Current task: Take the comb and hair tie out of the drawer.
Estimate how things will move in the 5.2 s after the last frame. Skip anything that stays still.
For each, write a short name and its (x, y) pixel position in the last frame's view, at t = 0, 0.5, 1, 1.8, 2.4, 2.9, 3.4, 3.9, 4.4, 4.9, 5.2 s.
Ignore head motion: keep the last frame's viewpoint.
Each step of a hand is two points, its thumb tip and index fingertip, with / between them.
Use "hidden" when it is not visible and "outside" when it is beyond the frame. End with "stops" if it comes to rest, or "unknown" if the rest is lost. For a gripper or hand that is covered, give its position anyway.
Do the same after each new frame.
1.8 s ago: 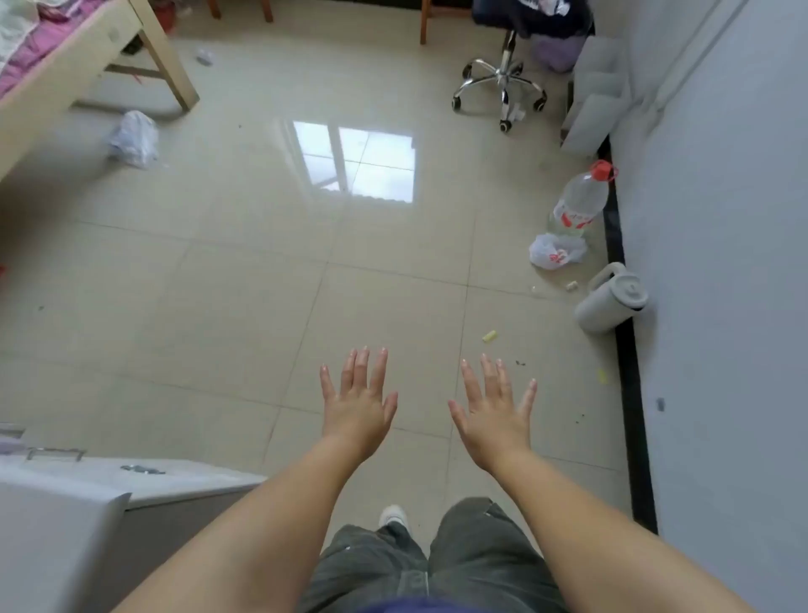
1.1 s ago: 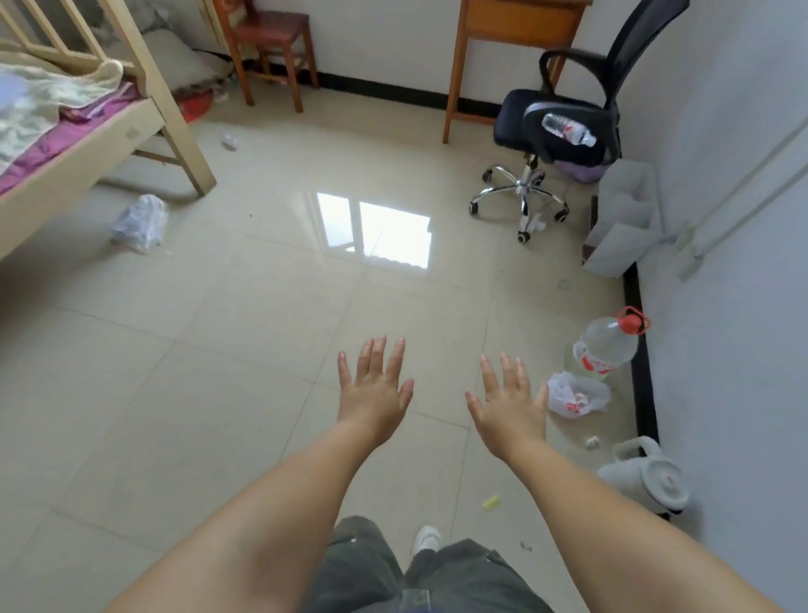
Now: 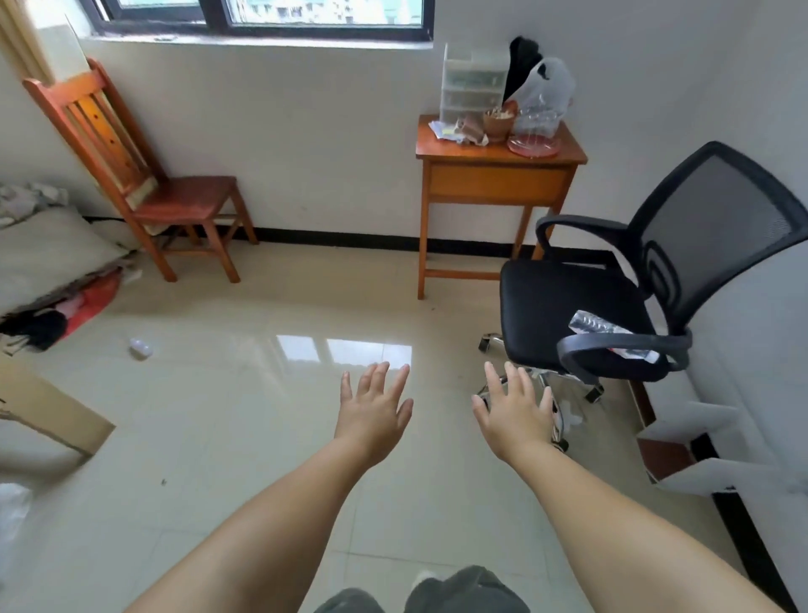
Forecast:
teal wide-tooth comb: hidden hidden hidden hidden (475, 80) (475, 80) (479, 89) (478, 85) (477, 77) (478, 57) (445, 63)
patterned hair tie with yellow charm: hidden hidden hidden hidden (482, 75) (482, 75) (485, 92) (485, 91) (485, 90) (493, 66) (484, 55)
left hand: (406, 396)/(402, 361) (405, 218)/(403, 201) (444, 128)/(442, 116) (455, 71)/(460, 70) (451, 73)/(459, 60) (466, 87)/(473, 82) (465, 100)/(473, 91) (464, 97)/(469, 94) (466, 83)/(469, 85) (464, 66)/(467, 68) (438, 84)/(437, 83)
right hand: (478, 394)/(490, 362) (445, 219)/(457, 206) (470, 133)/(477, 128) (474, 83)/(472, 80) (474, 100)/(471, 95) (490, 75)/(486, 78) (487, 92)/(489, 93) (488, 92)/(490, 93) (488, 93)/(491, 93) (495, 62)/(493, 61) (486, 51)/(485, 43)

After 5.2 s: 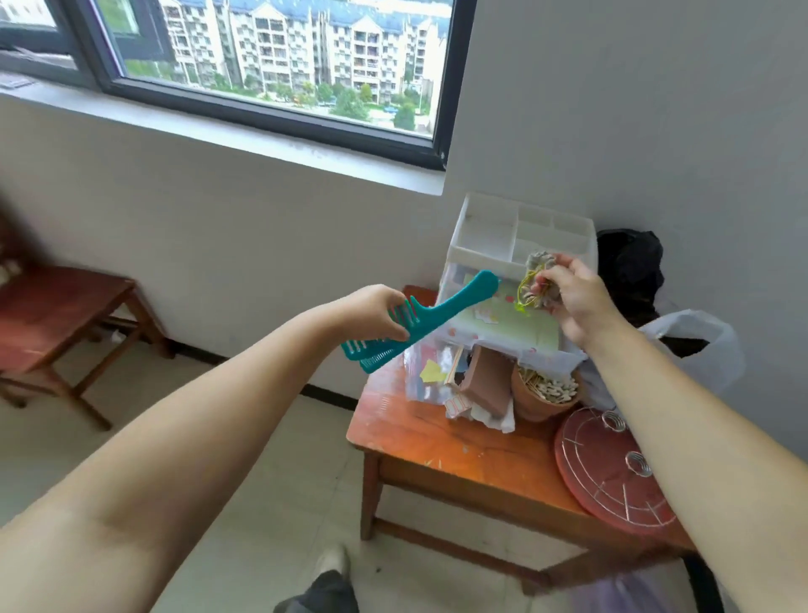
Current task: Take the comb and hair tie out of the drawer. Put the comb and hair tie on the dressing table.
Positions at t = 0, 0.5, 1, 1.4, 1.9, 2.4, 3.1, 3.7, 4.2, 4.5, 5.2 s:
teal wide-tooth comb: (423, 316) outside hidden hidden hidden hidden hidden hidden hidden hidden hidden
teal tail comb: (385, 358) outside hidden hidden hidden hidden hidden hidden hidden hidden hidden
patterned hair tie with yellow charm: (537, 282) (155, 486) hidden hidden hidden hidden hidden hidden hidden hidden hidden
left hand: (406, 336)/(408, 324) outside unknown
right hand: (543, 275)/(543, 260) (129, 481)/(119, 480) unknown

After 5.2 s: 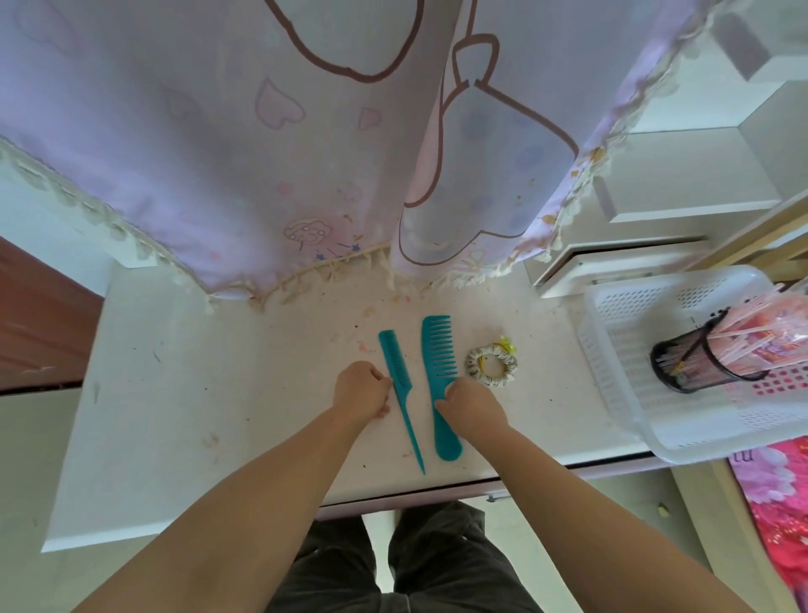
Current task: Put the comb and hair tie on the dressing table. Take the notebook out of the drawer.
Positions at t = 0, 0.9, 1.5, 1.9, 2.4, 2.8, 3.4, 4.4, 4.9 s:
left hand: (388, 376)/(385, 385) outside unknown
right hand: (440, 398)/(449, 403) outside unknown

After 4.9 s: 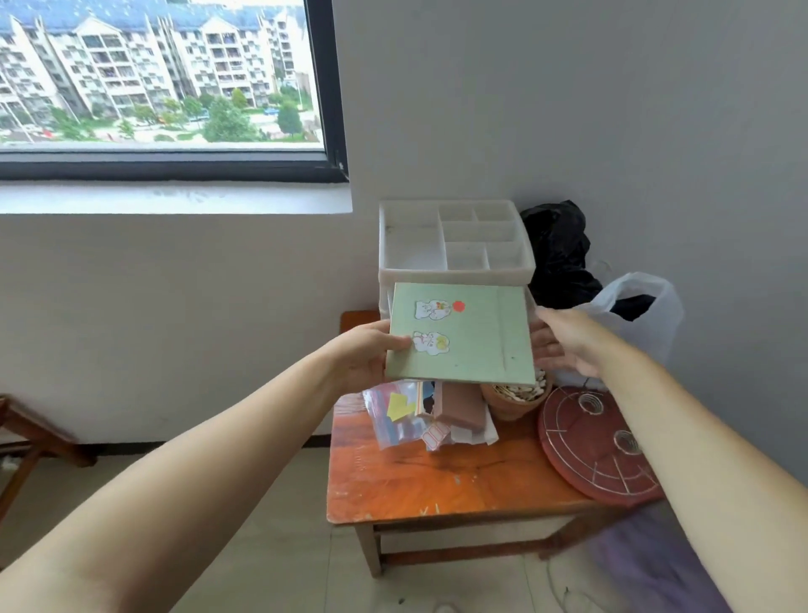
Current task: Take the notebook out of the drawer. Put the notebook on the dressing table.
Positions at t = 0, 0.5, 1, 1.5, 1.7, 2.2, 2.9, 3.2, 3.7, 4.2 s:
translucent plastic drawer: (454, 339) (455, 313) (479, 293) (436, 316) (436, 316) hidden hidden hidden hidden hidden
green cartoon notebook: (460, 332) (457, 381) (443, 327) (237, 388) (55, 558) outside hidden hidden hidden hidden
left hand: (414, 344)/(427, 331) (418, 363)/(431, 370) (400, 320)/(414, 319) (211, 450)/(214, 423) outside unknown
right hand: (530, 310)/(518, 332) (526, 335)/(504, 337) (510, 296)/(494, 304) (265, 400)/(255, 397) (92, 532)/(81, 537) unknown

